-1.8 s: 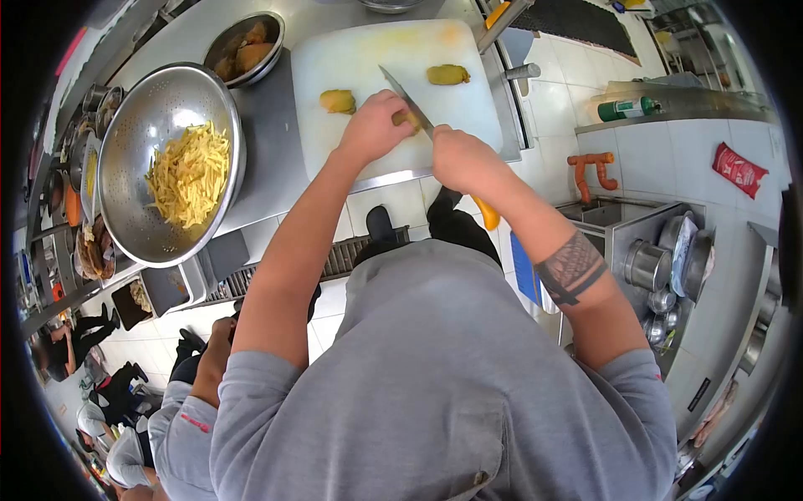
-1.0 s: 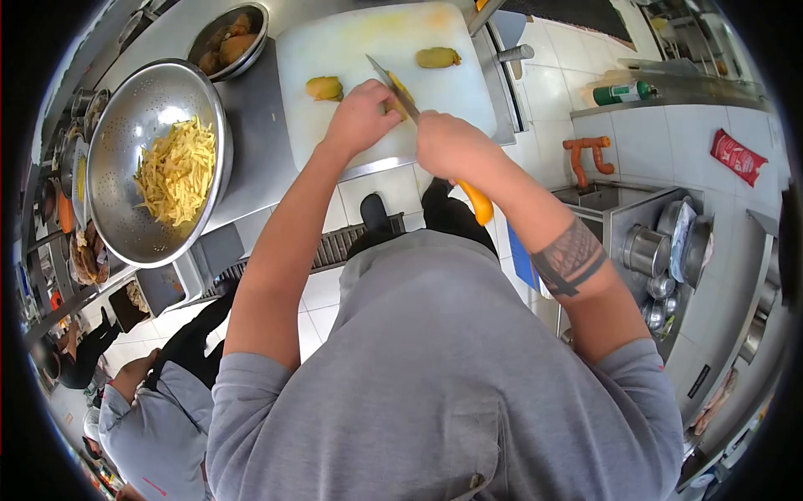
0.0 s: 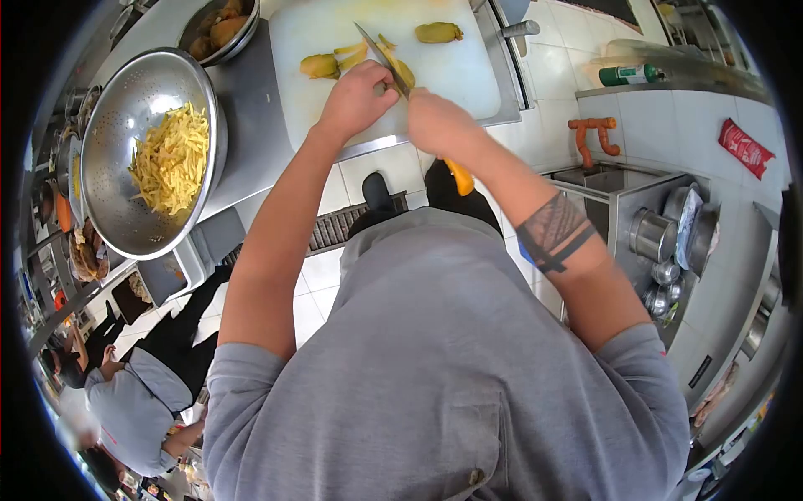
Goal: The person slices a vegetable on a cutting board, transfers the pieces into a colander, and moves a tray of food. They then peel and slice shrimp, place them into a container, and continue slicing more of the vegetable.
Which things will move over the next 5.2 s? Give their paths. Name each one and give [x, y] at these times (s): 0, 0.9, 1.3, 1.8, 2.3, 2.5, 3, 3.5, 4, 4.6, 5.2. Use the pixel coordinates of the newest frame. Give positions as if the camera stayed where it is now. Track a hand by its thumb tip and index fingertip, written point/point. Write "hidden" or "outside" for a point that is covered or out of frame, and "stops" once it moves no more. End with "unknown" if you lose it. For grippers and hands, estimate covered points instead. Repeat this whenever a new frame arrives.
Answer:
knife with orange handle: [405, 90] [416, 114] [416, 97] [478, 115] [515, 100] [511, 80] [478, 102] [417, 137] [258, 145] [368, 48] [355, 65]
yellow pickled vegetable slices: [394, 73] [397, 78] [397, 77] [401, 71] [407, 73] [416, 71] [401, 76] [403, 74] [215, 89] [145, 170] [150, 162]
left hand: [393, 90]/[387, 82] [385, 91]/[383, 84] [374, 90]/[368, 82] [409, 59]/[353, 28] [404, 50]/[376, 27] [415, 52]/[398, 29] unknown
right hand: [419, 123]/[423, 118] [432, 148]/[434, 145] [438, 125]/[441, 114] [529, 163]/[532, 139] [552, 142]/[555, 128] [550, 120]/[552, 107] [511, 139]/[513, 130] [415, 137]/[419, 147] [247, 162]/[265, 170] [406, 86]/[402, 66] [157, 194]/[148, 184]

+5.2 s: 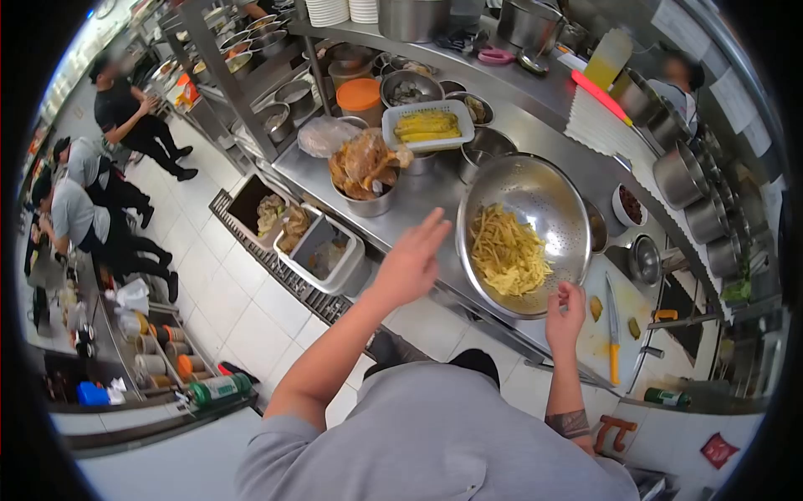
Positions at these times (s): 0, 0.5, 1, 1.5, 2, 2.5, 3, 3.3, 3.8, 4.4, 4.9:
white plastic basket of yellow rolls: [428, 125] [428, 125] [428, 125] [428, 125] [432, 125] [441, 119] [449, 113] [422, 130] stops
steel bowl of raw shrimp: [412, 91] [412, 91] [412, 91] [412, 91] [412, 91] [412, 91] [412, 91] [412, 91] [401, 75] [405, 92] [401, 86]
left hand: [427, 255]/[447, 219] [314, 273]/[317, 268] [282, 364]/[283, 367] [283, 292]/[284, 292] [280, 338]/[282, 340] [283, 223]/[284, 224] [282, 296]/[284, 298] [284, 273]/[286, 275] [292, 321]/[293, 323] [285, 310]/[286, 310] [308, 238]/[311, 236]
right hand: [555, 291]/[561, 282] [504, 142]/[506, 136] [473, 99]/[477, 95] [458, 94]/[463, 95] [471, 120]/[474, 123] [516, 129]/[524, 128] [506, 114]/[515, 114] [452, 109]/[461, 113] [437, 60]/[437, 67] [449, 94]/[452, 96] [507, 116]/[511, 110]

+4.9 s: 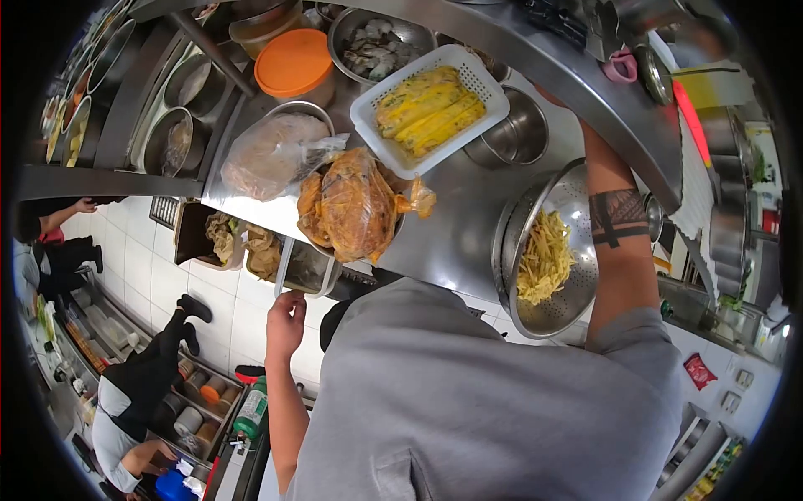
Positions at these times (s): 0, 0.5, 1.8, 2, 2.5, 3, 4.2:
small steel cup: hidden hidden hidden hidden hidden [618, 185] [604, 131]
left hand: [300, 299]/[301, 292] [304, 316]/[304, 312] [289, 346]/[288, 343] [299, 356]/[295, 354] [297, 335]/[292, 335] [294, 332]/[288, 330] [535, 349]/[527, 325]
right hand: [533, 71]/[538, 60] [523, 94]/[529, 87] [571, 117]/[580, 112] [576, 116]/[584, 114] [581, 108]/[590, 109] [640, 182]/[640, 183] [488, 444]/[481, 446]

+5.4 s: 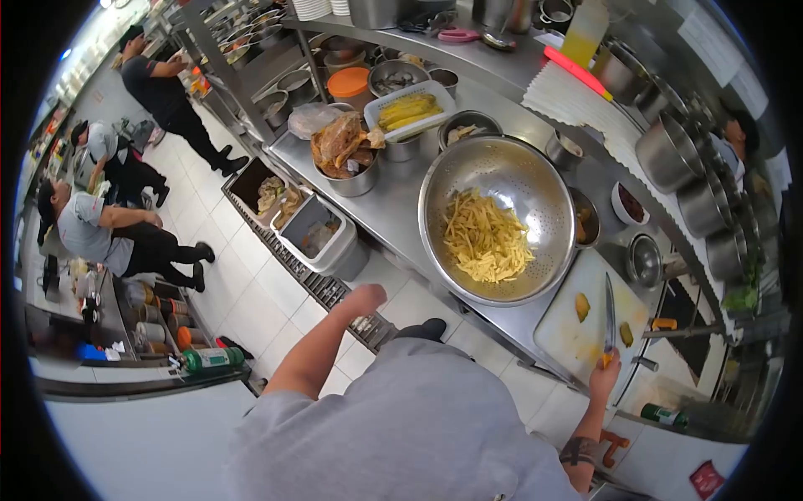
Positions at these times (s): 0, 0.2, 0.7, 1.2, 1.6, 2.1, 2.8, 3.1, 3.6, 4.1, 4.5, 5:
knife with orange handle: [610, 326] [604, 333] [584, 383] [510, 384] [495, 377] [499, 362] [524, 399] [547, 415] [590, 413] [593, 435] [625, 395] [625, 392]
oblong green pickled vegetable piece: [626, 334] [626, 334] [626, 334] [626, 334] [626, 334] [626, 334] [626, 334] [626, 334] [626, 334] [632, 341] [604, 312] [599, 318]
pale pink strips of meat: hidden hidden hidden hidden hidden hidden [330, 53] [358, 128] [601, 382] [617, 374] stops
left hand: [380, 300]/[381, 296] [343, 252]/[342, 246] [343, 53]/[342, 50] [348, 43]/[346, 43] [344, 33]/[346, 33] outside [331, 43]/[336, 47] [362, 113]/[367, 113] [611, 379]/[606, 378] [641, 354]/[639, 345] [619, 327]/[612, 319] [619, 350]/[623, 338]
right hand: [601, 359]/[616, 345] [601, 365]/[609, 352] [566, 397]/[563, 405] [490, 397]/[482, 405] [477, 389]/[467, 394] [481, 374]/[473, 382] [509, 406]/[500, 410] [530, 427]/[524, 432] [577, 430]/[572, 432] [582, 456]/[577, 457] [620, 420]/[620, 421] [620, 417]/[624, 415]

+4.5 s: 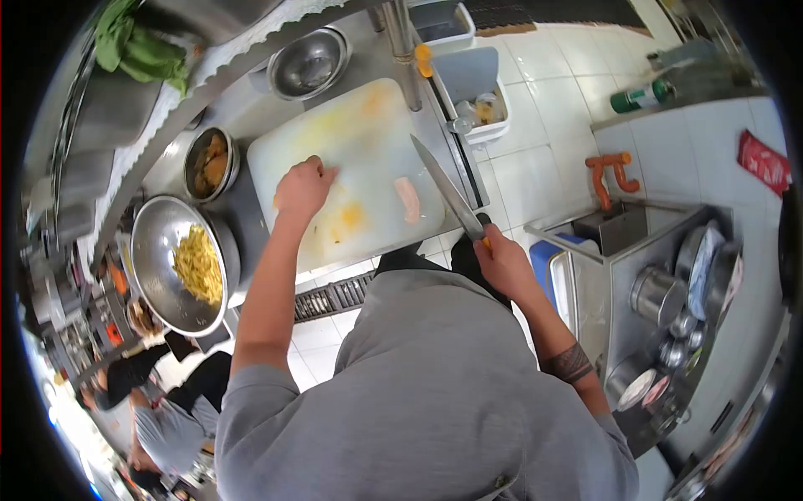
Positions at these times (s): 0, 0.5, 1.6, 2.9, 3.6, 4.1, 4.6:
knife with orange handle: [457, 203] [452, 198] [457, 206] [410, 157] [400, 146] [427, 193] [437, 221]
oblong green pickled vegetable piece: [316, 169] [312, 186] stops
left hand: [331, 169]/[319, 172] [376, 175]/[369, 156] [391, 161]/[391, 150] [387, 151]/[386, 142] [394, 184]/[395, 174] [401, 203]/[402, 191] [408, 202]/[402, 191]
right hand: [479, 242]/[488, 236] [478, 235]/[486, 225] [476, 240]/[486, 238] [447, 183]/[451, 176] [439, 175]/[444, 166] [463, 222]/[473, 217] [473, 262]/[481, 257]

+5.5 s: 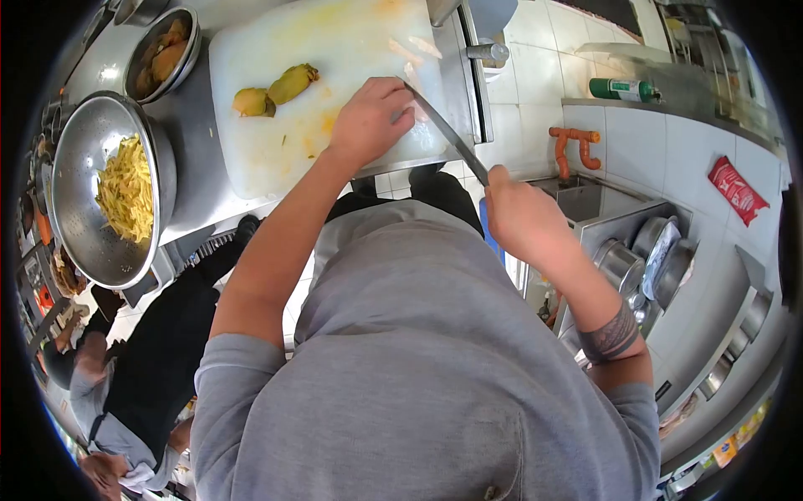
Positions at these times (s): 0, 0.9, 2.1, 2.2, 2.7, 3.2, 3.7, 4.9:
knife with orange handle: [457, 142] [443, 134] [452, 137] [450, 145] [496, 146] [493, 149] [488, 148] [514, 112]
pale pink strips of meat: [417, 110] [410, 94] hidden hidden [427, 111] [426, 107] hidden [442, 103]
left hand: [409, 107]/[410, 95] [401, 112]/[400, 102] [411, 147]/[430, 113] [398, 130]/[427, 98] [399, 105]/[426, 95] [399, 102]/[418, 83] [409, 107]/[404, 96] [435, 84]/[443, 75]
right hand: [493, 193]/[505, 188] [487, 186]/[490, 176] [481, 186]/[486, 162] [486, 190]/[496, 171] [511, 209]/[528, 196] [502, 203]/[518, 192] [499, 198]/[508, 189] [537, 161]/[547, 150]

